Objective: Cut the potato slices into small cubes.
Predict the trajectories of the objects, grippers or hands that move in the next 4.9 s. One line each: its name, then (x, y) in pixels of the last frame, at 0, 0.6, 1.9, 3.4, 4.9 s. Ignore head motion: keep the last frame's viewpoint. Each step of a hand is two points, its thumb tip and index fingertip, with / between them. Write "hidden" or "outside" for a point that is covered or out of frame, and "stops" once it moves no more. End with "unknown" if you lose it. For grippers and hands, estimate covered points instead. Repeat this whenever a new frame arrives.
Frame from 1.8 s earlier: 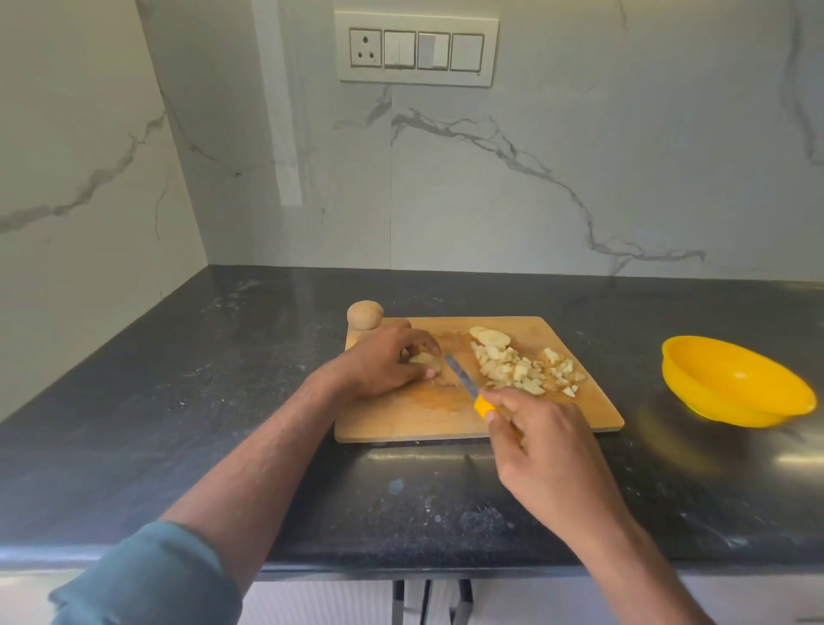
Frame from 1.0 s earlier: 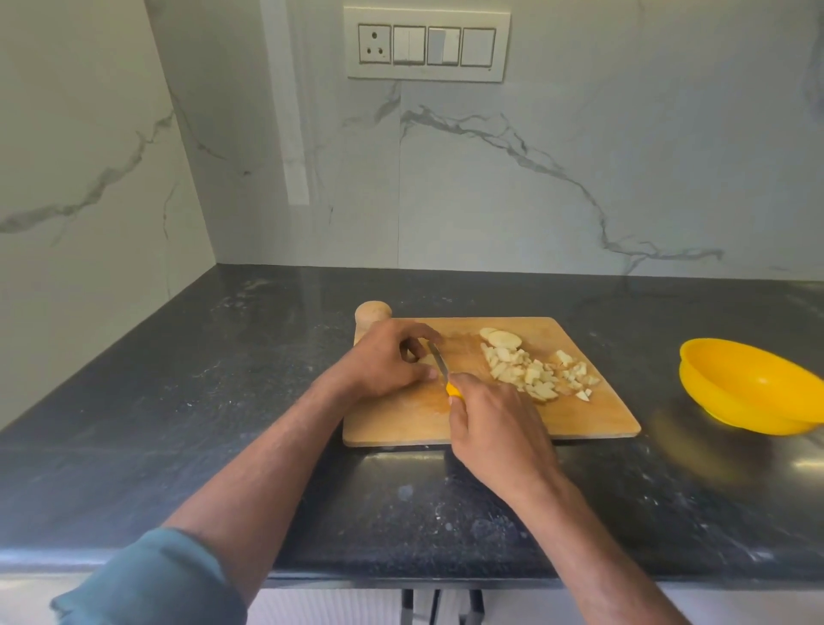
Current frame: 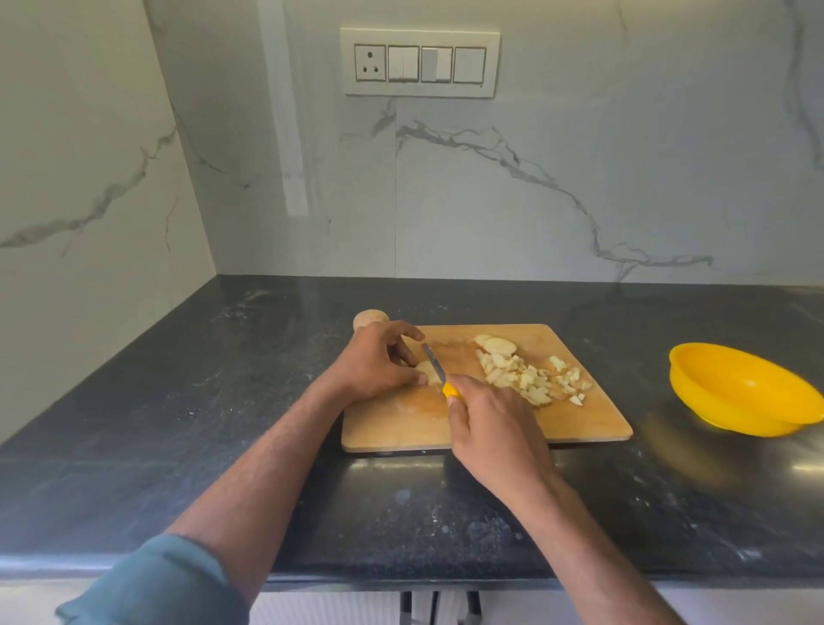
yellow-handled knife: (445, 383) (441, 389) (434, 385) (430, 388) (472, 387)
left hand: (425, 379)/(423, 339) (426, 377)/(437, 354) (424, 376)/(431, 346) (415, 379)/(414, 345) (440, 379)/(452, 367)
right hand: (446, 393)/(436, 371) (437, 395)/(432, 369) (433, 390)/(427, 365) (432, 391)/(426, 370) (469, 402)/(463, 380)

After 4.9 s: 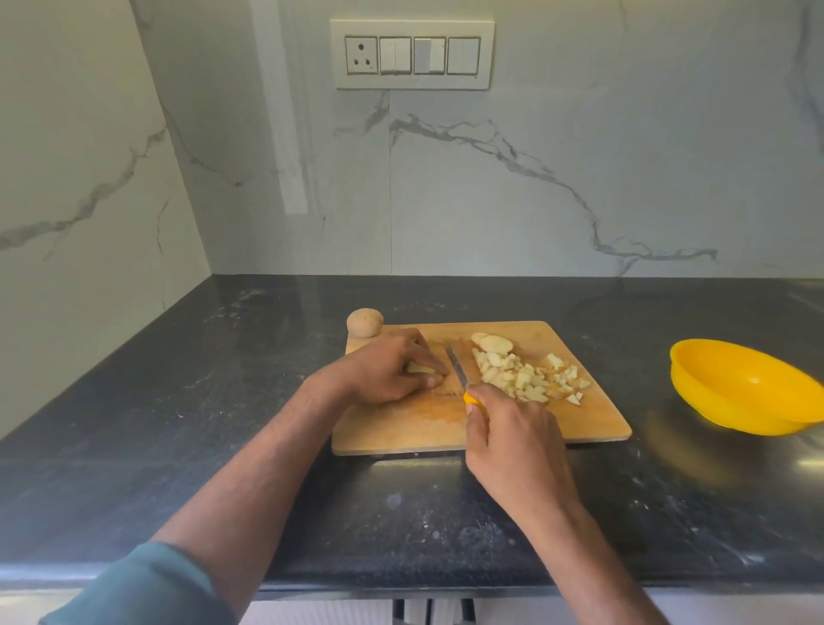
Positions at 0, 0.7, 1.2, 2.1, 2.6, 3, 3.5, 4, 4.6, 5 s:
yellow-handled knife: (466, 388) (460, 394) (459, 393) (447, 392) (446, 384) (439, 387) (459, 395) (433, 386) (439, 399) (443, 397)
left hand: (435, 378)/(448, 367) (404, 381)/(416, 362) (421, 371)/(416, 355) (412, 370)/(415, 361) (430, 370)/(417, 366) (431, 368)/(421, 357) (430, 370)/(419, 354) (425, 370)/(416, 363) stops
right hand: (463, 403)/(457, 380) (458, 406)/(452, 382) (453, 404)/(449, 377) (443, 399)/(440, 382) (442, 385)/(443, 372) (436, 388)/(434, 378) (456, 405)/(453, 385) (427, 391)/(424, 372) (438, 415)/(434, 382) (441, 412)/(437, 384)

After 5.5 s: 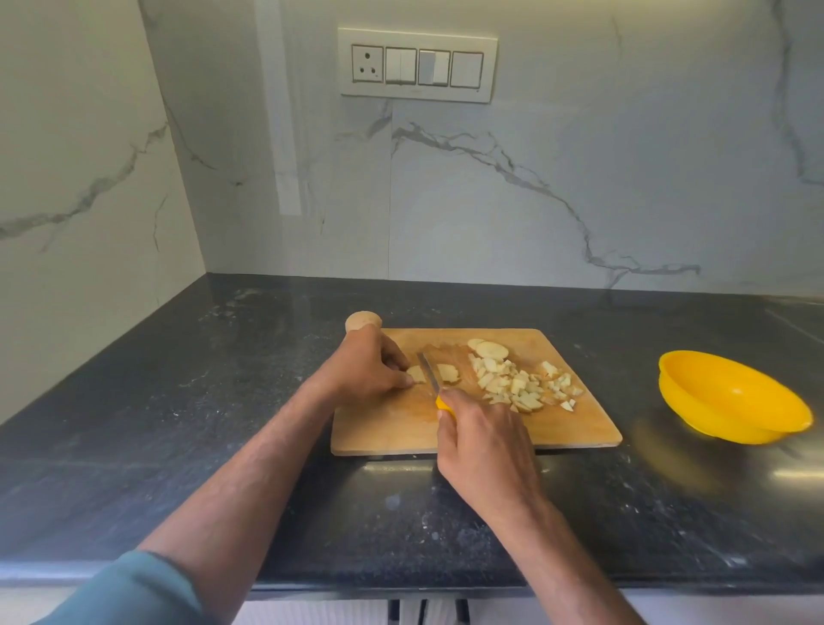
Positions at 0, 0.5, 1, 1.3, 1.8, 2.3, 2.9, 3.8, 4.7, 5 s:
yellow-handled knife: (439, 393) (429, 397) (428, 395) (431, 405) (439, 397) (450, 398) (470, 392) (523, 370) (504, 366) (470, 377)
potato slice: (420, 374) (417, 375) (416, 374) (416, 373) (414, 373) (453, 373) (470, 374) stops
potato slice: (492, 350) (492, 350) (492, 350) (492, 350) (492, 350) (492, 350) (492, 350) (494, 337) (459, 313) (413, 365)
left hand: (410, 376)/(407, 365) (410, 374)/(409, 365) (410, 373)/(409, 370) (412, 371)/(410, 367) (406, 361)/(407, 359) (401, 356)/(406, 356) (407, 361)/(413, 361) (492, 349)/(500, 338) (451, 317)/(447, 314) (412, 375)/(418, 371)
right hand: (434, 408)/(430, 384) (423, 403)/(420, 377) (423, 400)/(420, 386) (429, 417)/(422, 388) (436, 416)/(432, 398) (449, 408)/(443, 389) (467, 397)/(465, 381) (519, 383)/(520, 365) (503, 380)/(505, 358) (476, 388)/(472, 375)

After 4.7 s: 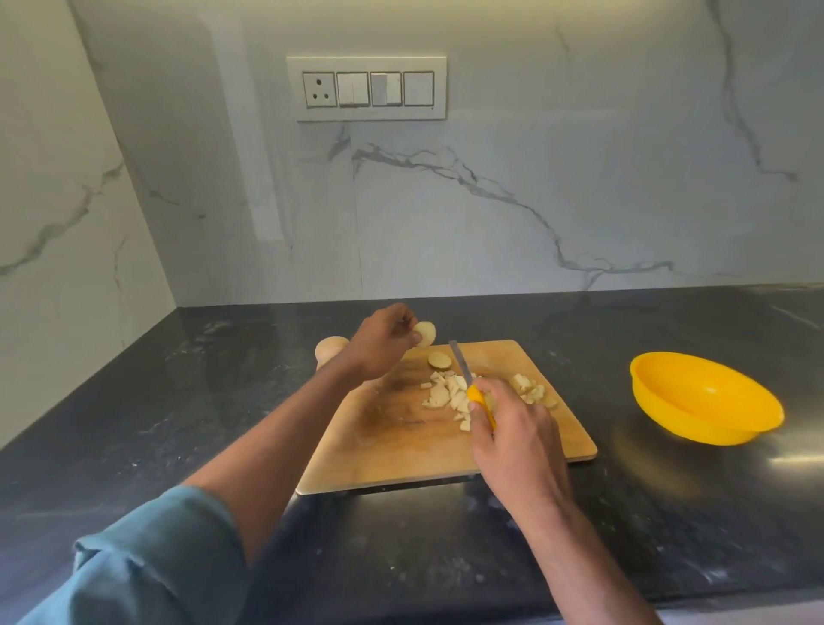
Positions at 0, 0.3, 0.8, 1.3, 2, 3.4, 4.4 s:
yellow-handled knife: (471, 385) (436, 400) (416, 417) (397, 418) (426, 439) (412, 444) (381, 429)
potato slice: (424, 334) (375, 394) (374, 402) (370, 406) (368, 403) (372, 405) (374, 406)
left hand: (419, 337)/(416, 333) (381, 401)/(386, 396) (391, 406)/(384, 391) (385, 405)/(394, 371) (386, 401)/(395, 389) (380, 407)/(388, 386) (371, 409)/(374, 384)
right hand: (471, 400)/(472, 376) (442, 412)/(439, 397) (418, 428)/(413, 412) (398, 425)/(398, 419) (440, 451)/(430, 436) (424, 450)/(414, 429) (379, 441)/(373, 415)

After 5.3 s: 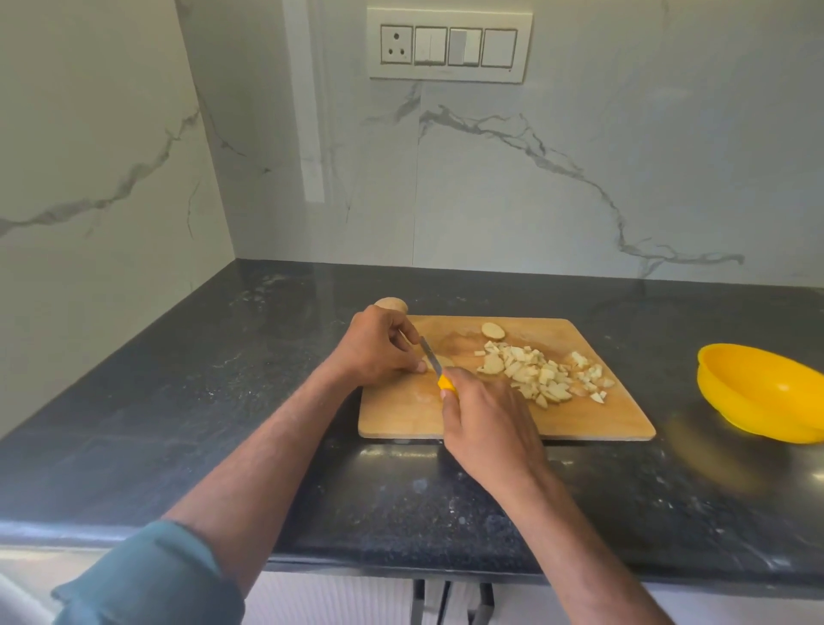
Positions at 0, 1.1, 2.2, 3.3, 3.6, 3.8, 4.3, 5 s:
yellow-handled knife: (440, 375) (480, 380) (472, 384) (468, 379) (468, 371) (466, 374) (470, 386) (471, 390)
left hand: (421, 370)/(416, 347) (435, 362)/(434, 350) (438, 372)/(445, 353) (454, 370)/(436, 352) stops
right hand: (440, 383)/(437, 363) (486, 389)/(476, 376) (473, 393)/(468, 371) (466, 389)/(461, 369) (464, 385)/(462, 357) (462, 383)/(460, 359) (472, 394)/(463, 372) (472, 408)/(467, 381)

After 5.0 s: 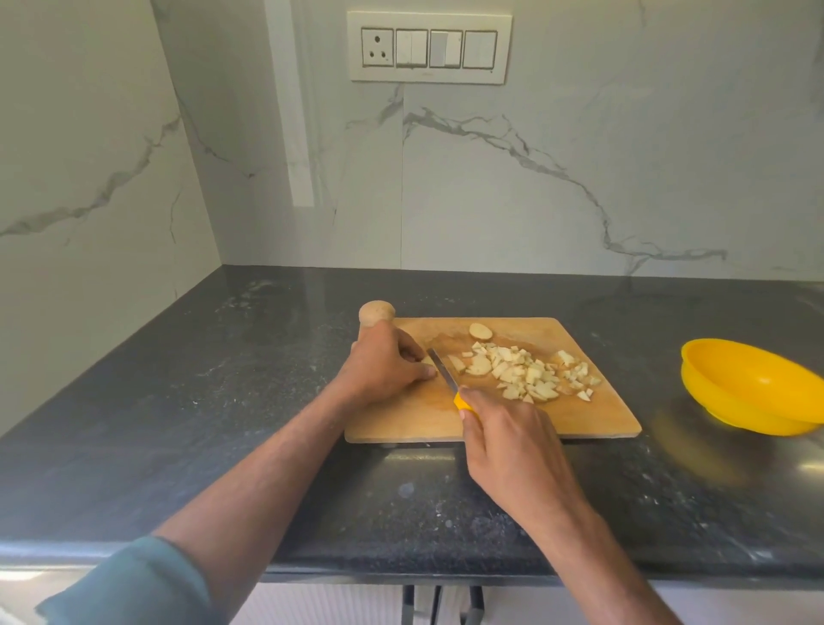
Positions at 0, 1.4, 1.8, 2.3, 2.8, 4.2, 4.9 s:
yellow-handled knife: (457, 392) (447, 387) (458, 383) (465, 385) (478, 381) (478, 365) (457, 379)
potato slice: (429, 363) (430, 364) (455, 362) (467, 361) (483, 357) hidden hidden
small potato slice: (480, 331) (480, 331) (480, 331) (480, 331) (480, 331) (433, 354) (432, 359)
left hand: (437, 369)/(425, 356) (433, 367)/(429, 366) (425, 361)/(422, 354) (415, 354)/(419, 355) (426, 359)/(423, 358) (418, 338)/(430, 347) (434, 359)/(439, 327)
right hand: (459, 410)/(453, 382) (445, 398)/(439, 371) (458, 399)/(454, 377) (472, 390)/(468, 371) (481, 402)/(478, 387) (479, 372)/(475, 349) (459, 394)/(455, 378)

